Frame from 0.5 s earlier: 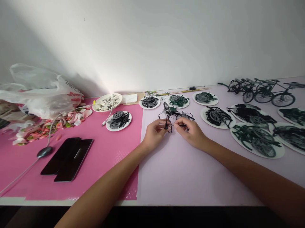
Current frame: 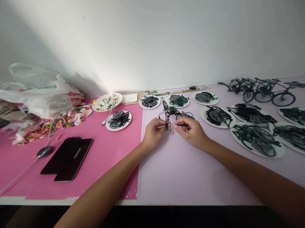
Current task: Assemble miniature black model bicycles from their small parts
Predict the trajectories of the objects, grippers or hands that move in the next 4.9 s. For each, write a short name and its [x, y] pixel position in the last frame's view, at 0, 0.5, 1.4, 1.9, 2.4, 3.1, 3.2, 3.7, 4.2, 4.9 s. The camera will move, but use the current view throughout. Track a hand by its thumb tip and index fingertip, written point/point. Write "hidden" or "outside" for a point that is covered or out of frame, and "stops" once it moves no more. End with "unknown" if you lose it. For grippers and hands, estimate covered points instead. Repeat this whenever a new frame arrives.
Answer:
right hand: [174, 126]/[175, 127] [176, 122]/[177, 130] [176, 124]/[178, 130] [175, 125]/[180, 129] [176, 123]/[180, 128] [177, 120]/[179, 122] [177, 121]/[179, 122] stops

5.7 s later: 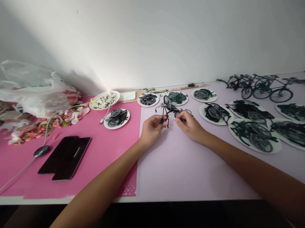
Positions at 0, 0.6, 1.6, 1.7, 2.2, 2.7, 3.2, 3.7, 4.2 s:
right hand: [176, 120]/[178, 120] [177, 116]/[182, 124] [177, 118]/[181, 122] [177, 119]/[182, 122] [178, 116]/[179, 125] [177, 116]/[181, 125] [176, 117]/[183, 124] [174, 121]/[178, 120] [177, 118]/[180, 113]

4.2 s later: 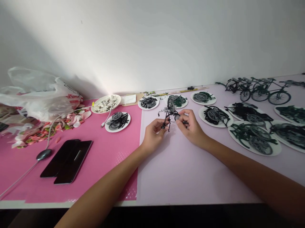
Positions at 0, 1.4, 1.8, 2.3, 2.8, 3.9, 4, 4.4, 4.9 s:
partly assembled black model bicycle: [169, 113] [168, 113] [168, 114] [169, 114] [169, 114] [161, 114] stops
small black-handled screwdriver: [183, 122] [183, 121] [182, 123] [183, 121] [183, 121] [190, 117] [191, 115] [184, 121] [174, 128]
left hand: [171, 127]/[167, 124] [170, 126]/[166, 124] [169, 125]/[166, 124] [170, 127]/[167, 125] [170, 126]/[166, 124] [163, 121]/[156, 122] stops
right hand: [176, 121]/[180, 116] [176, 121]/[179, 117] [176, 124]/[177, 117] [179, 119]/[178, 118] [177, 121]/[178, 117] [184, 113]/[184, 112] [186, 112]/[186, 111] [178, 120]/[179, 120] [175, 128]/[176, 128]

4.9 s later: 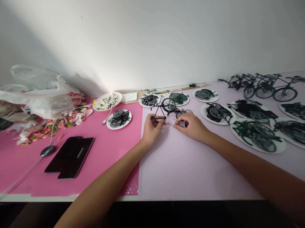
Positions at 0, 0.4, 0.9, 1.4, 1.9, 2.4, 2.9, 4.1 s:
right hand: [176, 125]/[177, 126] [188, 114]/[187, 114] [187, 114]/[190, 119] [188, 112]/[187, 109] [194, 113]/[190, 103] [191, 113]/[187, 108] [180, 120]/[180, 115] [179, 120]/[180, 114]

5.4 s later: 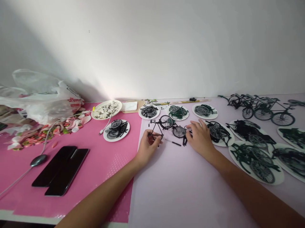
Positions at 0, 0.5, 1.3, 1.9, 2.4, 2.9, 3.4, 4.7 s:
partly assembled black model bicycle: [160, 127] [160, 127] [159, 127] [162, 128] [164, 129] [164, 129] [167, 132] [160, 128]
thin curved black bicycle part: [188, 130] [185, 130] [182, 130] [169, 141] [170, 141] [170, 140] [170, 141] [154, 140]
left hand: [162, 135]/[154, 135] [162, 135]/[154, 136] [163, 136]/[154, 135] [165, 137]/[156, 137] [166, 139]/[158, 137] [166, 139]/[157, 137] [167, 140]/[160, 138] [168, 141]/[164, 135]
right hand: [188, 131]/[185, 127] [184, 131]/[182, 131] [185, 131]/[182, 131] [174, 141]/[173, 140] [174, 140]/[176, 141] [176, 140]/[178, 142] [175, 139]/[178, 142] [174, 141]/[173, 145]

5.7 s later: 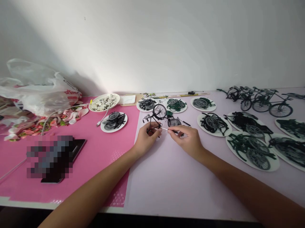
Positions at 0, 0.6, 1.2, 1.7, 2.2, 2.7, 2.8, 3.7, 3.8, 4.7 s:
thin curved black bicycle part: [151, 131] [152, 131] [152, 132] [152, 132] [153, 132] [157, 131] [157, 131] [160, 132] stops
left hand: [162, 129]/[159, 126] [163, 130]/[161, 126] [163, 132]/[161, 126] [162, 132]/[161, 127] [163, 131]/[161, 126] [165, 136]/[162, 125] stops
right hand: [170, 131]/[167, 130] [171, 131]/[168, 131] [172, 131]/[169, 132] [172, 131]/[169, 132] [171, 131]/[166, 130] [171, 129]/[169, 130] [171, 129]/[169, 130] [172, 132]/[173, 131] stops

